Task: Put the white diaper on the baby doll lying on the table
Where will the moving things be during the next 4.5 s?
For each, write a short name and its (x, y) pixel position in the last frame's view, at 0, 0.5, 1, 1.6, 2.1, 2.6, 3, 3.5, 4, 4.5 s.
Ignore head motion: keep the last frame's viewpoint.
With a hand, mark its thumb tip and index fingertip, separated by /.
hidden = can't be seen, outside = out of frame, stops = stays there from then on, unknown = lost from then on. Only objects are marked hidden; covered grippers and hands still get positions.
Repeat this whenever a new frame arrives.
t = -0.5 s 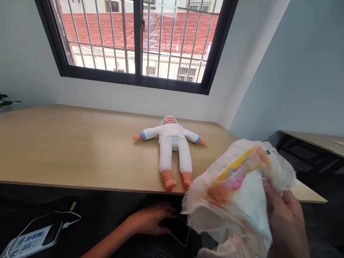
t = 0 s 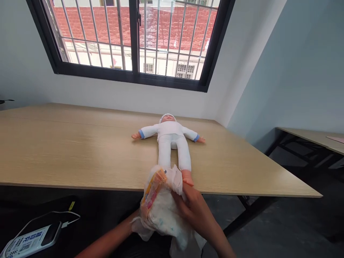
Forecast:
white diaper with orange print: (166, 208) (169, 205) (169, 199) (169, 201) (169, 203) (173, 206) (173, 207) (174, 209) (168, 215) (170, 216)
right hand: (169, 193)/(170, 195) (178, 176)/(178, 179) (192, 169)/(188, 172) (183, 183)/(184, 166) (184, 184)/(184, 170) (189, 187)/(186, 178) (191, 188)/(191, 173) (191, 191)/(190, 176) (192, 204)/(187, 182) (196, 183)/(196, 170)

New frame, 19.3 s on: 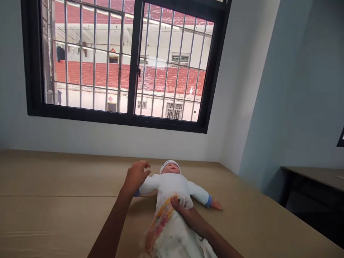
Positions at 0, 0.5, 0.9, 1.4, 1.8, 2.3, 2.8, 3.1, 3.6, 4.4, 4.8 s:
white diaper with orange print: (175, 237) outside outside (204, 256) outside hidden hidden hidden hidden hidden hidden
left hand: (154, 168)/(153, 165) (137, 183)/(135, 180) (141, 181)/(138, 178) (143, 182)/(140, 178) (151, 173)/(148, 169) (231, 189)/(223, 219) (257, 211)/outside (263, 217)/outside (280, 251)/outside (298, 250)/outside (301, 253)/outside
right hand: (171, 196)/(166, 198) (170, 197)/(166, 198) (170, 197)/(167, 197) (170, 200)/(165, 201) (168, 200)/(164, 199) (177, 203)/(172, 202) (190, 182)/(190, 177) (276, 231)/(319, 246) outside unknown

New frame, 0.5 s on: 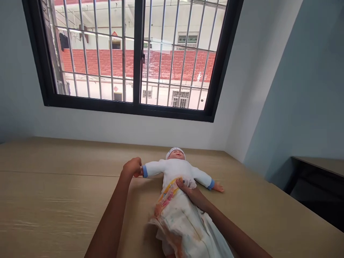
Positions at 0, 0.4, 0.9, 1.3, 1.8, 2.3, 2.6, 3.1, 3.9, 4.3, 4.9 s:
white diaper with orange print: (185, 224) (191, 225) (203, 220) (213, 244) outside stops
left hand: (145, 167)/(143, 164) (148, 166)/(146, 163) (150, 166)/(148, 163) (157, 158)/(155, 155) (230, 166)/(221, 191) (250, 181)/(245, 228) (257, 188)/(245, 228) (269, 215)/(276, 235) (285, 215)/outside (288, 217)/outside (303, 220)/outside
right hand: (175, 179)/(172, 180) (175, 179)/(173, 179) (175, 181)/(171, 182) (173, 181)/(170, 180) (181, 183)/(177, 183) (193, 166)/(194, 162) (268, 202)/(306, 212) (287, 235)/outside (292, 239)/outside (296, 241)/outside (305, 251)/outside

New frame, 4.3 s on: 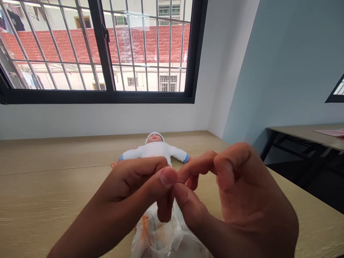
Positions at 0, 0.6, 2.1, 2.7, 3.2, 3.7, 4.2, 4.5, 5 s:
left hand: (176, 167)/(169, 213) (183, 166)/(178, 206) (179, 168)/(160, 214) (174, 164)/(159, 216) (181, 163)/(169, 225) (181, 170)/(162, 223) (180, 173)/(170, 222) (171, 161)/(167, 208) (177, 166)/(166, 213)
right hand: (178, 184)/(226, 199) (183, 190)/(225, 199) (183, 182)/(223, 178) (188, 187)/(208, 172) (183, 191)/(199, 174) (183, 184)/(189, 187) (187, 180)/(195, 182) (182, 182)/(182, 188) (183, 185)/(188, 184)

